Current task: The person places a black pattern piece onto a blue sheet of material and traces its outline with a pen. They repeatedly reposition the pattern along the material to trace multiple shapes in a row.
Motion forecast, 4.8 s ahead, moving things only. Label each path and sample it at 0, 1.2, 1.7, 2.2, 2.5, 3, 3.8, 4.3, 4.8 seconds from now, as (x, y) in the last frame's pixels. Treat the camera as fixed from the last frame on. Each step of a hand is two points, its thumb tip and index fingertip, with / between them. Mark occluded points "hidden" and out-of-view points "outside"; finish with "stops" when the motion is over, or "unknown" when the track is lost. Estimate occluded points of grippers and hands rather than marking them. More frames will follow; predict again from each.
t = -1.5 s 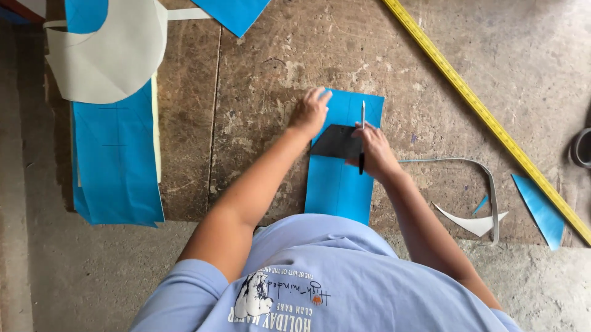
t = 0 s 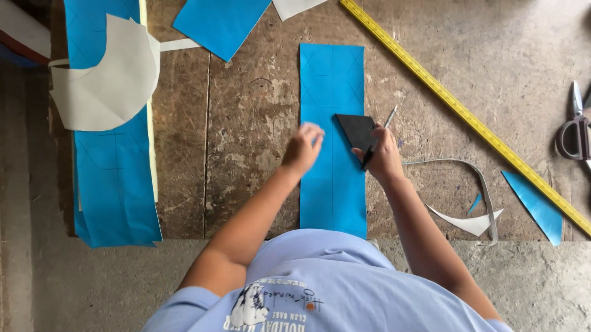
black trapezoid pattern piece: (358, 134) (333, 136) (333, 126) (332, 124) (332, 123) (332, 123) (337, 126) (340, 124) (341, 121)
black and silver pen: (380, 136) (362, 126) (359, 121) (358, 120) (358, 119) (358, 121) (368, 135) (373, 158) (327, 133)
left hand: (321, 137)/(323, 136) (305, 130)/(307, 126) (307, 119)/(306, 111) (306, 117)/(305, 108) (307, 117)/(305, 108) (306, 118)/(306, 108) (317, 123)/(320, 118) (327, 115)/(325, 119) (317, 126)/(332, 111)
right hand: (354, 151)/(375, 135) (349, 153)/(356, 124) (346, 143)/(354, 120) (345, 143)/(353, 120) (346, 142)/(353, 119) (346, 141)/(353, 119) (349, 143)/(360, 131) (365, 149)/(361, 143) (318, 128)/(313, 123)

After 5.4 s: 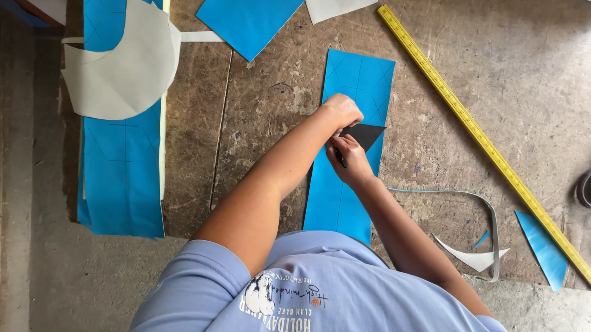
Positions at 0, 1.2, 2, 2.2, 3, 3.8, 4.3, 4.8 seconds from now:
black trapezoid pattern piece: (360, 136) (360, 140) (359, 138) (356, 137) (359, 176) (345, 154) (347, 146) (348, 146)
black and silver pen: (339, 155) (406, 173) (379, 176) (398, 189) (391, 188) (385, 169) (387, 161) (388, 161)
left hand: (345, 127)/(347, 127) (352, 129)/(350, 133) (353, 133)/(351, 118) (352, 148)/(347, 123) (318, 184)/(326, 159) (317, 162)/(321, 156) (318, 156)/(321, 153) (319, 155)/(321, 152)
right hand: (328, 145)/(330, 150) (400, 166)/(391, 161) (376, 167)/(369, 163) (392, 173)/(386, 166) (368, 201)/(380, 192) (365, 174)/(373, 171) (369, 165)/(376, 161) (370, 165)/(376, 162)

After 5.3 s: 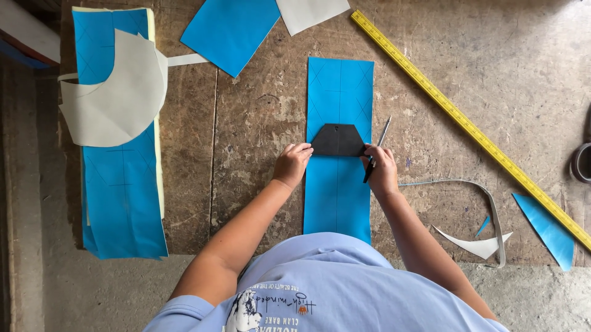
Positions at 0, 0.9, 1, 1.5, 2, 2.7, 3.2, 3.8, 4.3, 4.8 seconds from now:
black trapezoid pattern piece: (338, 140) (338, 139) (338, 139) (337, 140) (338, 140) (338, 137) (337, 136) (325, 139) (337, 135) (352, 180)
black and silver pen: (377, 150) (377, 150) (378, 149) (377, 150) (377, 149) (388, 139) (387, 138) (328, 119) (364, 94) (396, 180)
left hand: (311, 153)/(313, 150) (311, 153)/(314, 150) (311, 153)/(314, 150) (310, 153)/(313, 151) (315, 155)/(316, 149) (351, 168)/(350, 148) (351, 165)/(350, 147) (351, 164)/(348, 149) (352, 157)/(347, 147) (352, 175)/(335, 157)
right hand: (360, 157)/(366, 152) (362, 155)/(366, 151) (362, 156)/(366, 151) (362, 156)/(366, 152) (361, 156)/(366, 151) (385, 127)/(376, 126) (379, 127)/(371, 137) (316, 122)/(319, 133) (351, 91)/(348, 87) (388, 173)/(385, 166)

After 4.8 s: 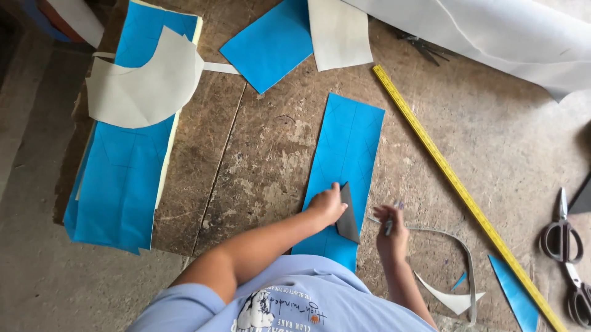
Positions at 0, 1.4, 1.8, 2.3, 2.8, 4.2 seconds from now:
black trapezoid pattern piece: (347, 214) (334, 203) (334, 203) (333, 202) (333, 203) (347, 197)
black and silver pen: (391, 221) (363, 206) (363, 205) (363, 205) (362, 206) (327, 207)
left hand: (348, 208)/(335, 189) (314, 205)/(315, 187) (315, 205)/(314, 187) (314, 204)/(312, 187) (313, 204)/(313, 188) (344, 195)/(337, 188)
right hand: (384, 213)/(382, 206) (338, 222)/(353, 206) (338, 222)/(354, 205) (339, 222)/(353, 205) (339, 222)/(353, 206) (316, 200)/(312, 194)

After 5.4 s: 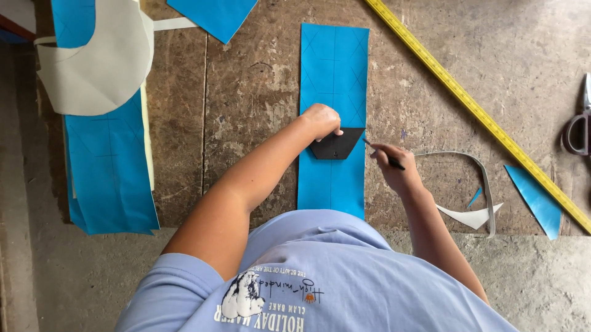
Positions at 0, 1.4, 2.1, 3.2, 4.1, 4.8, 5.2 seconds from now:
black trapezoid pattern piece: (334, 144) (335, 164) (331, 152) stops
black and silver pen: (384, 155) (373, 171) (371, 160) stops
left hand: (340, 136)/(331, 132) (308, 180)/(314, 163) (304, 167)/(307, 160) stops
right hand: (378, 150)/(370, 145) (353, 186)/(364, 175) (353, 170)/(362, 164) stops

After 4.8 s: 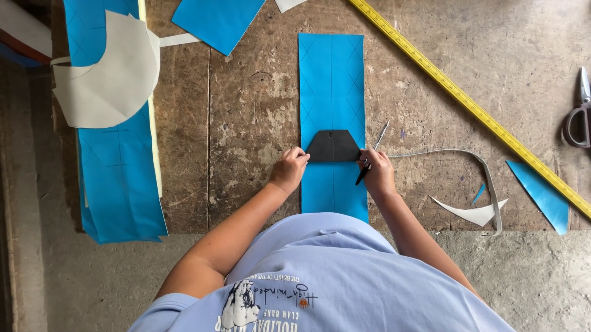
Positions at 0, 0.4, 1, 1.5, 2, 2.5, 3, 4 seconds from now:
black trapezoid pattern piece: (332, 147) (333, 146) (333, 142) (332, 140) (331, 138) (318, 141) (322, 145) (335, 183)
black and silver pen: (372, 153) (372, 153) (387, 158) (375, 134) (364, 128) (320, 120) (345, 131) (371, 180)
left hand: (306, 162)/(309, 158) (308, 161)/(310, 156) (349, 173)/(351, 149) (350, 177)/(354, 149) (353, 176)/(354, 148) (353, 175)/(350, 150) (316, 172)/(317, 170) (316, 193)/(315, 172)
right hand: (359, 161)/(363, 159) (358, 160)/(363, 158) (375, 142)/(371, 136) (371, 124)/(362, 129) (345, 128)/(345, 129) (310, 123)/(315, 125) (333, 158)/(337, 134) (347, 201)/(361, 184)

